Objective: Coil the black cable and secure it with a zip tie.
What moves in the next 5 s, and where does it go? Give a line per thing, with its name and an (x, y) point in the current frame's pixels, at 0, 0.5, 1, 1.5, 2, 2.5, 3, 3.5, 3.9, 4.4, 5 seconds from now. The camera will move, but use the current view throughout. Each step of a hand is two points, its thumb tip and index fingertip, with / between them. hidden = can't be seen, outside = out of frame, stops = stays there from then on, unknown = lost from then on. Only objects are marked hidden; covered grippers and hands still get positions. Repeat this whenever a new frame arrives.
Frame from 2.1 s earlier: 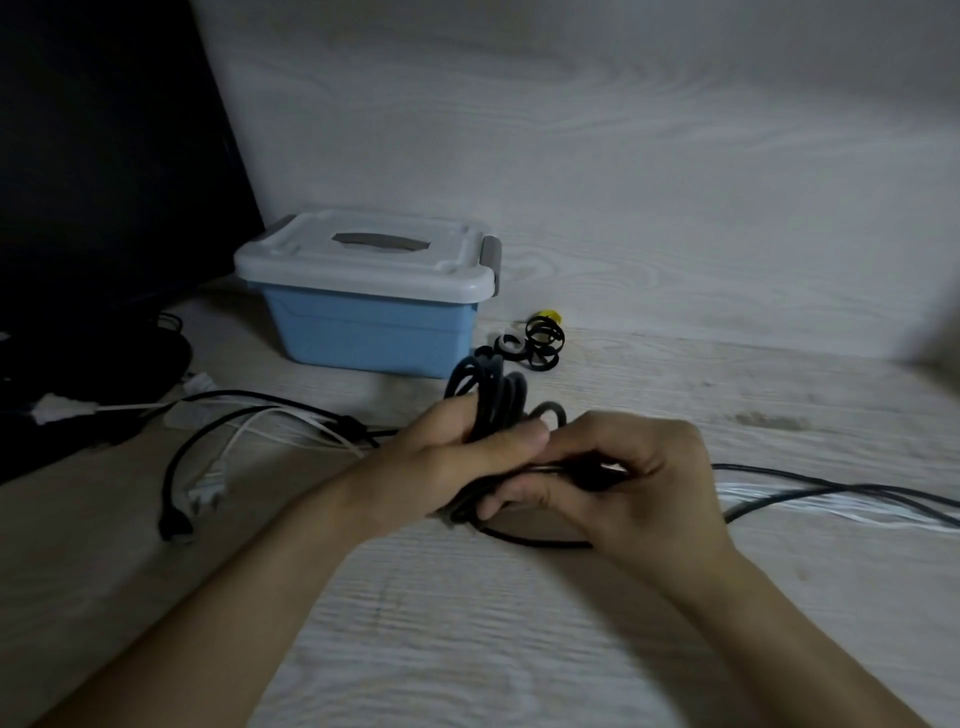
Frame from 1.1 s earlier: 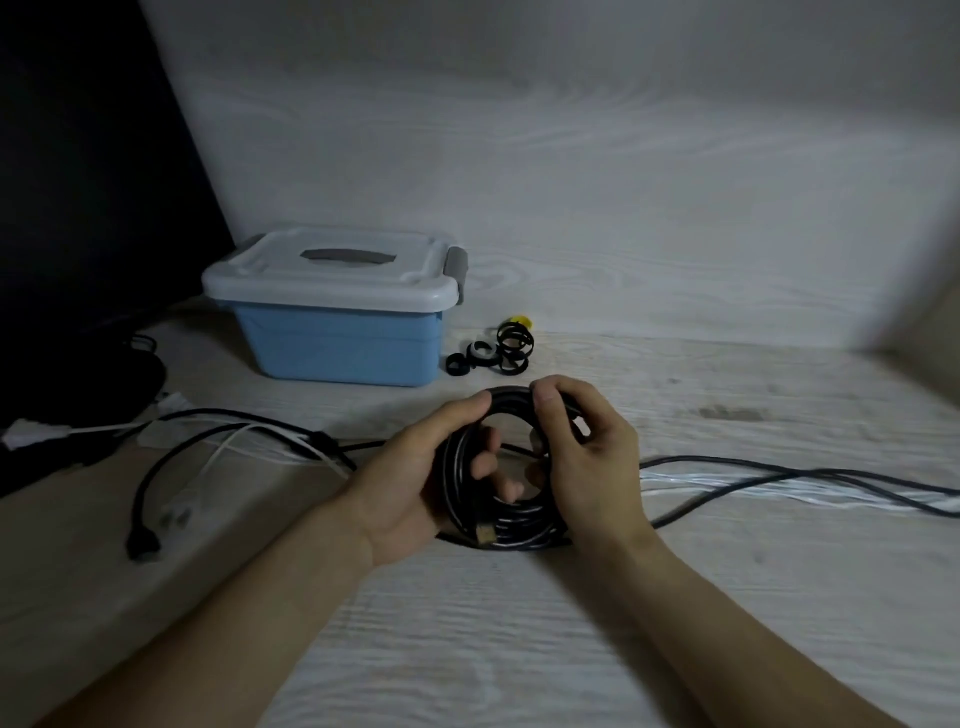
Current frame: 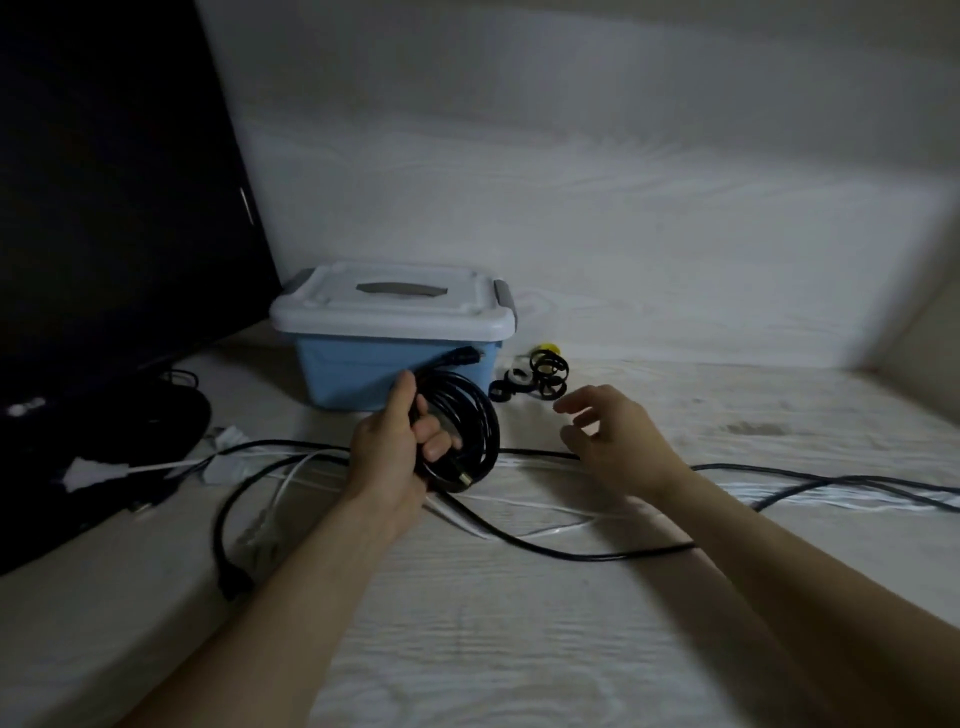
black HDMI cable with gold plugs: (453, 426) (448, 425) (453, 428) (518, 436) (573, 430) (570, 448) (563, 446) (570, 446) (577, 446) (545, 437) (557, 437)
black hook-and-loop cable tie: (550, 378) (550, 375) (611, 375) (576, 440) (601, 470) (602, 496) (615, 490) (624, 471) (607, 449) (587, 424) (587, 448)
left hand: (414, 370)/(427, 405) (410, 370)/(421, 408) (420, 374)/(428, 411) (526, 396)/(514, 454) (614, 437)/(587, 448) (610, 449)/(590, 455) (555, 412)/(563, 423) (581, 444)/(562, 433) (624, 467)/(615, 449) (569, 420)/(559, 430) (587, 470)/(595, 451)
right hand: (566, 426)/(553, 410) (561, 373)/(559, 379) (596, 377)/(587, 378) (568, 468)/(542, 421) (583, 440)/(582, 459) (575, 463)/(597, 496) (571, 466)/(587, 485) (613, 453)/(626, 480) (621, 397)/(591, 455) (599, 421)/(579, 466) (593, 435)/(588, 461)

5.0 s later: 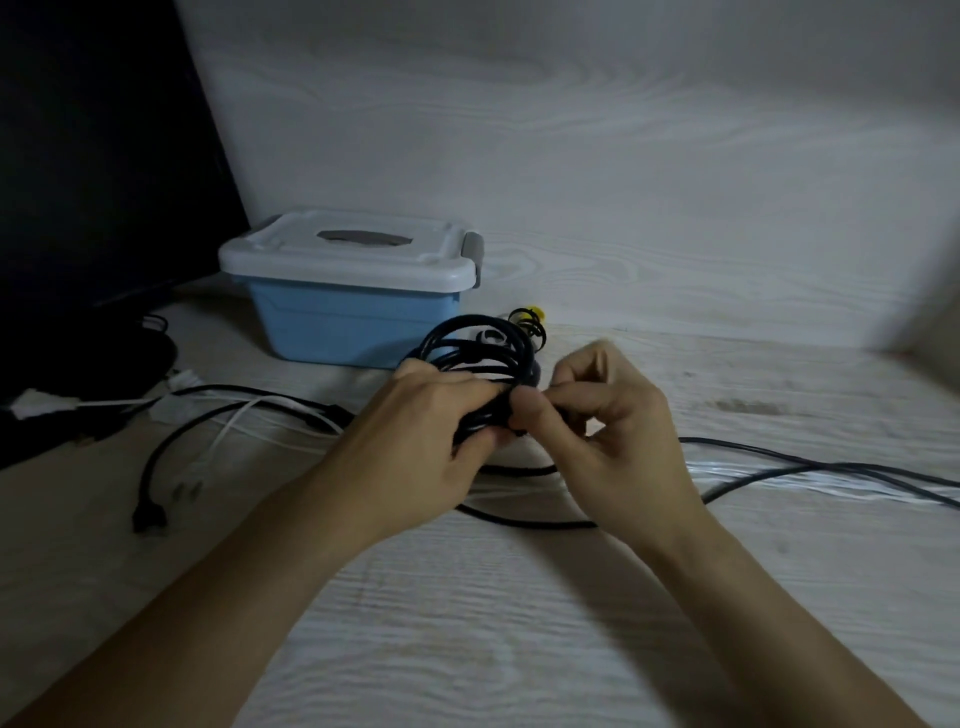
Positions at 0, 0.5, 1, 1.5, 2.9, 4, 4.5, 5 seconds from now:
black HDMI cable with gold plugs: (480, 390) (479, 415) (492, 427) (492, 445) (522, 450) (482, 452) (477, 466) (463, 466)
black hook-and-loop cable tie: (510, 404) (494, 424) (518, 396) (508, 406) (496, 410) (489, 376) (472, 393) (454, 392)
left hand: (511, 428)/(526, 410) (512, 458)/(500, 459) (518, 462)/(519, 436) (517, 468)/(509, 436) (465, 408)/(499, 361) (482, 394)/(470, 404) (475, 410)/(475, 427) (453, 384)/(431, 424)
right hand: (517, 390)/(507, 417) (492, 442)/(486, 438) (520, 424)/(508, 423) (513, 414)/(496, 409) (503, 403)/(500, 410) (490, 399)/(488, 402) (498, 407)/(493, 418) (479, 424)/(475, 437)

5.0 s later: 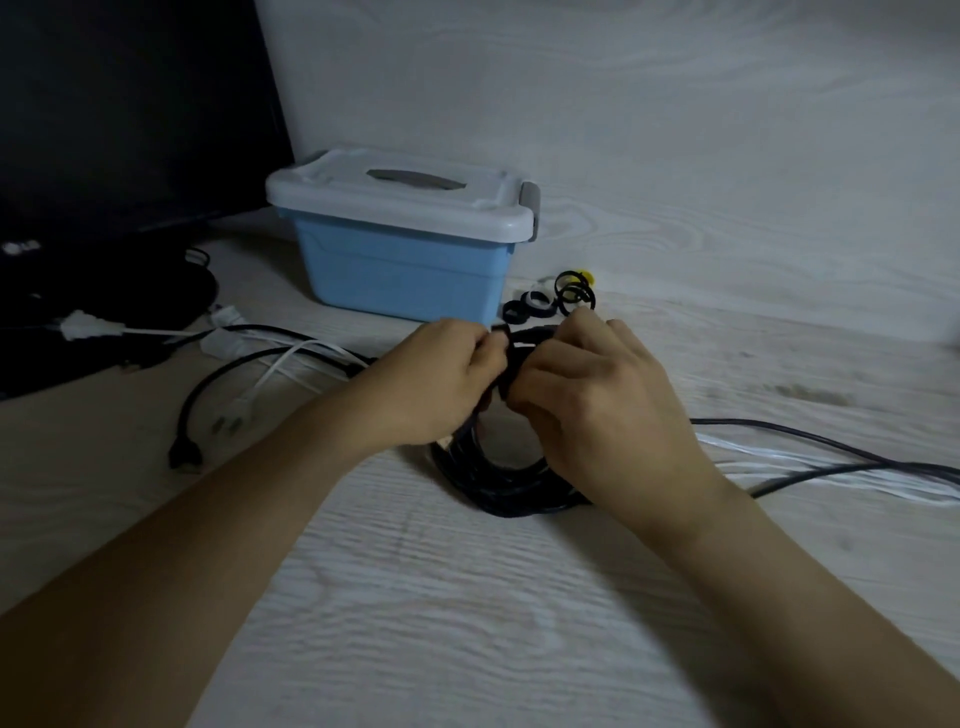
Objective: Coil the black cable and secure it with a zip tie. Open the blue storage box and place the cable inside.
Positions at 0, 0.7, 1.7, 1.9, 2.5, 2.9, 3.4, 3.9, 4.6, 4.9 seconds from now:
black HDMI cable with gold plugs: (510, 426) (505, 427) (536, 451) (543, 457) (567, 419) (613, 353) (615, 331) (653, 304) stops
blue storage box: (403, 270) (403, 270) (403, 270) (403, 270) (403, 270) (403, 270) (419, 274) (429, 320) (436, 328) (439, 327)
white lid with grey handle: (405, 191) (405, 191) (405, 191) (405, 191) (405, 191) (405, 191) (431, 195) (452, 232) (459, 241) (466, 231)
black hook-and-loop cable tie: (507, 348) (504, 355) (537, 356) (559, 374) (579, 338) (649, 292) hidden hidden hidden hidden
left hand: (506, 340)/(479, 380) (518, 375)/(487, 395) (563, 368)/(559, 390) (553, 354)/(551, 394) (580, 307)/(579, 357) (417, 148)/(418, 138) (345, 212)/(326, 217) (315, 192)/(311, 243) (264, 203)/(297, 264) (303, 183)/(290, 187)
right hand: (532, 384)/(527, 397) (528, 386)/(523, 392) (535, 342)/(552, 334) (563, 335)/(563, 348) (594, 327)/(576, 339) (666, 291)/(656, 304) (597, 289)/(634, 296) (572, 237)/(584, 281) (593, 252)/(591, 299) (599, 253)/(592, 307)

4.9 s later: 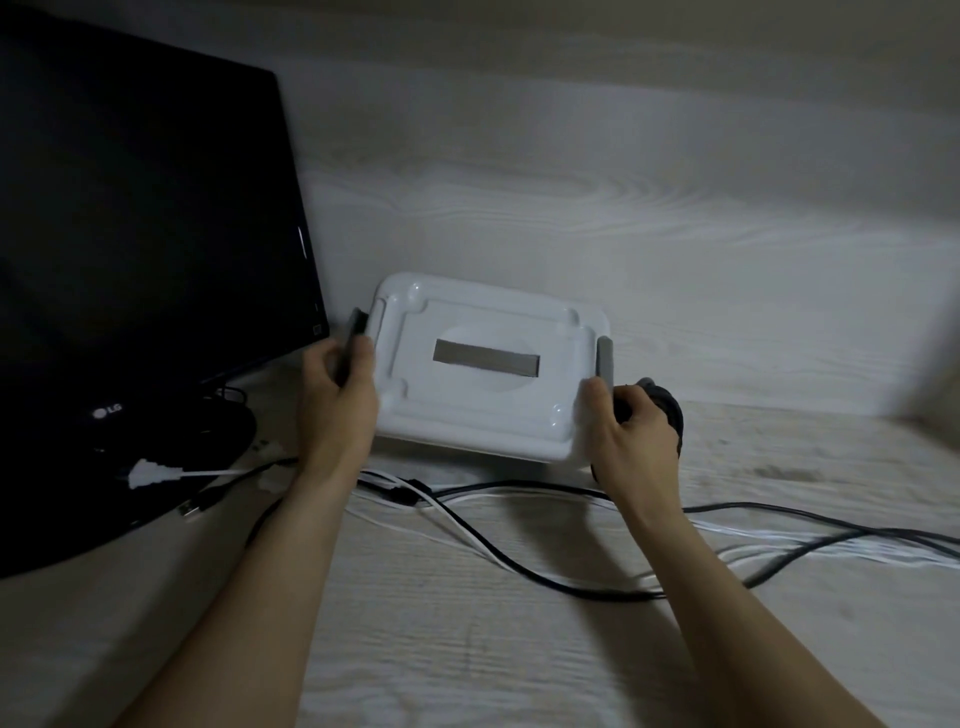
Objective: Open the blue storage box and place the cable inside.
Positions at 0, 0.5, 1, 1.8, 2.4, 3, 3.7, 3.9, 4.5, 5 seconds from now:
black HDMI cable with gold plugs: (651, 414) (636, 437) (648, 377) (716, 415) (893, 374) (457, 286) (356, 364) (344, 356) (394, 371) (435, 359)
blue storage box: (477, 450) (467, 451) (458, 434) (455, 403) (447, 399) (460, 399) (446, 405) stops
white lid with grey handle: (486, 365) (474, 372) (462, 358) (656, 241) (723, 435) stops
left hand: (358, 342)/(341, 342) (380, 359)/(372, 383) (361, 344)/(348, 356) (349, 357)/(336, 355) (350, 359)/(336, 360) (370, 352)/(338, 336) (353, 371)/(326, 352) (353, 375)/(334, 348) (354, 373)/(325, 352) (354, 371)/(321, 351)
right hand: (599, 380)/(597, 421) (656, 356)/(641, 373) (540, 429)/(558, 387) (703, 350)/(722, 345) (828, 389)/(835, 346) (477, 341)/(446, 255) (392, 400)/(358, 374) (386, 394)/(384, 393) (353, 368)/(385, 377) (402, 343)/(435, 350)

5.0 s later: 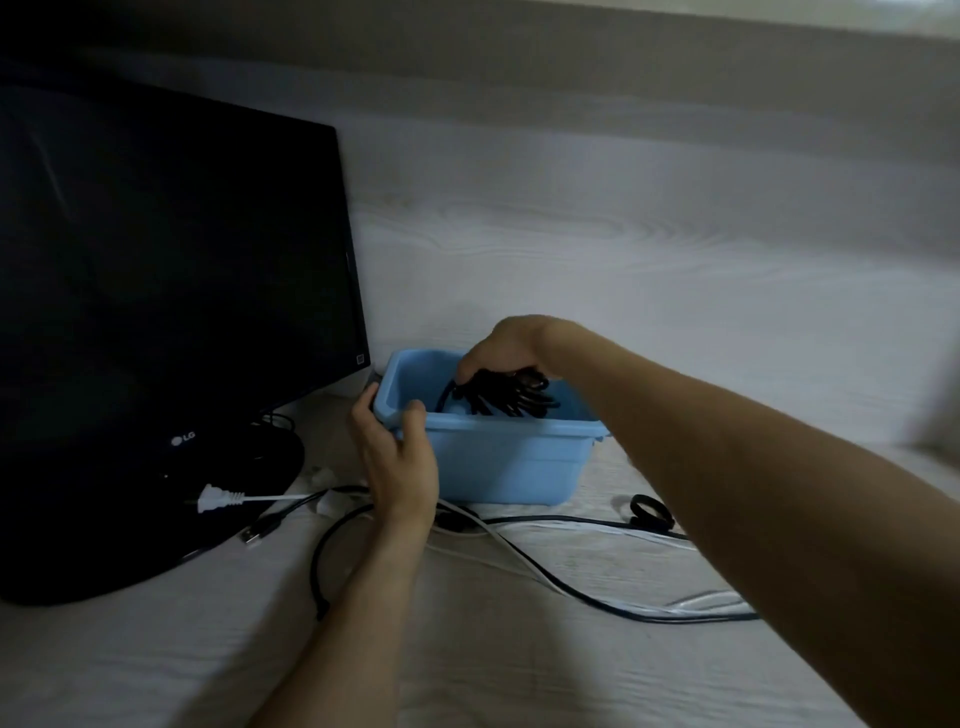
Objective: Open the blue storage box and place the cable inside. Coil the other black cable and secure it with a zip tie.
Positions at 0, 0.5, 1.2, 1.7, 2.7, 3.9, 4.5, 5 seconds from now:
black HDMI cable with gold plugs: (499, 393) (425, 385) (425, 385) (425, 385) hidden hidden hidden hidden
blue storage box: (489, 432) (473, 426) (445, 398) (455, 401) stops
white lid with grey handle: (766, 465) (766, 465) (766, 465) (781, 476) (860, 488) stops
black USB cable with ferrite bead: (533, 518) (533, 518) (533, 518) (533, 518) (584, 518) (505, 498) (515, 500) (507, 485)
left hand: (414, 402)/(378, 383) (390, 386)/(358, 375) (413, 420)/(384, 383) (458, 440)/(446, 396) (584, 528)/(583, 510) (399, 518)/(392, 499) (447, 483)/(399, 504) (452, 490)/(446, 490)
right hand: (456, 376)/(487, 382) (484, 455)/(485, 427) (458, 406)/(468, 381) (641, 479)/(680, 428) (646, 579)/(646, 554) (649, 545)/(647, 539) (652, 527)/(661, 530) (652, 538)/(646, 532)

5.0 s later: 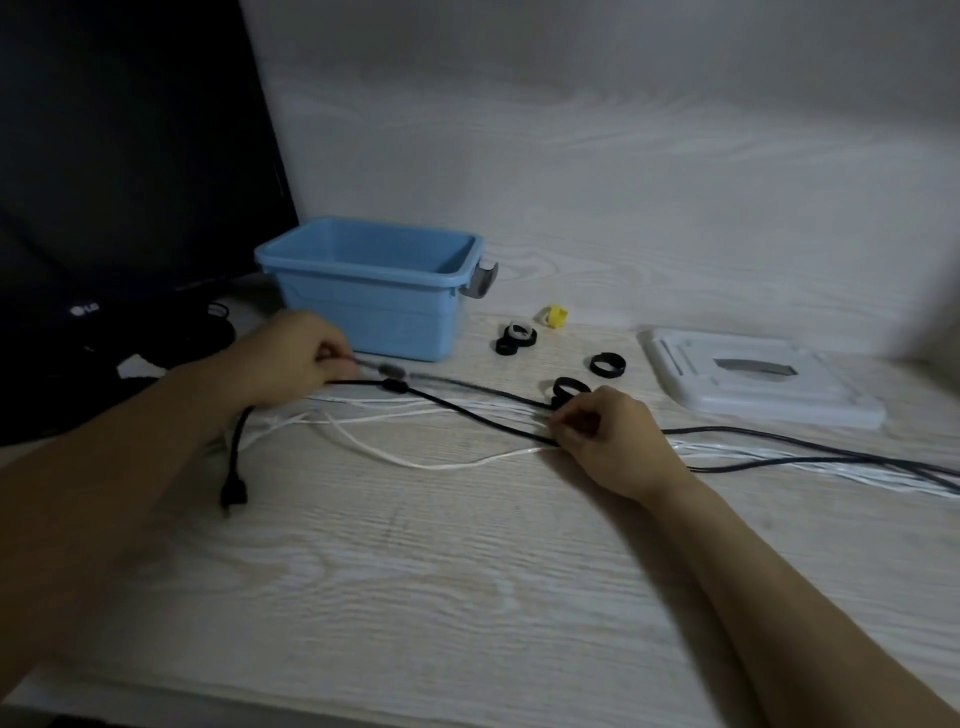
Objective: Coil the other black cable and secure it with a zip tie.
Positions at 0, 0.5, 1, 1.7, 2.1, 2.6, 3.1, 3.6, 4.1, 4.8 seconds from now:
black USB cable with ferrite bead: (442, 380) (483, 206) (531, 263) (544, 309) (546, 344) (511, 333) (493, 404) (528, 421) (558, 430) (432, 324)
left hand: (355, 371)/(350, 372) (354, 142)/(369, 197) (426, 278)/(457, 293) (497, 333)/(547, 361) (506, 355)/(489, 410) (396, 269)/(438, 263) (499, 354)/(533, 341) (545, 385)/(522, 434) (543, 362)/(587, 398) (360, 304)/(365, 323)
right hand: (552, 426)/(550, 420) (617, 366)/(648, 322) (701, 304)/(621, 309) (538, 393)/(581, 313) (611, 344)/(611, 369) (564, 400)/(573, 429) (521, 467)/(501, 474) (542, 425)/(549, 413) (589, 369)/(580, 408) (603, 391)/(606, 403)

